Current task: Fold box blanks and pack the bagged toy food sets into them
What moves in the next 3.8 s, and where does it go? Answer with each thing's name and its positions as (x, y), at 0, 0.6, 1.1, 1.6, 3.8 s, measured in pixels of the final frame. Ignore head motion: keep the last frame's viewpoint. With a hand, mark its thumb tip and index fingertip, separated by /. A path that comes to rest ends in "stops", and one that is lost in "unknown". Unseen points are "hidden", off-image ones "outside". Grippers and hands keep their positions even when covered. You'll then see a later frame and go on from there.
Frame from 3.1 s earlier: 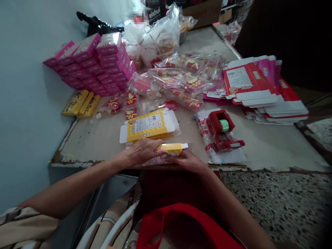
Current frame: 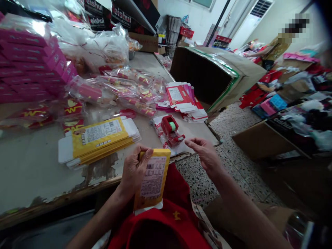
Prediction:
yellow cardboard toy box: (151, 180) (162, 185) (164, 183) (164, 182) (11, 162)
small strip of clear tape: (184, 142) (187, 148) (183, 143) (183, 146) hidden
left hand: (152, 151)/(150, 157) (170, 150)/(166, 154) (178, 150)/(180, 135) (181, 147)/(183, 136) (27, 176)/(5, 149)
right hand: (184, 139)/(185, 142) (189, 147)/(191, 150) (185, 139)/(185, 143) (186, 144)/(187, 146) (61, 107)/(68, 110)

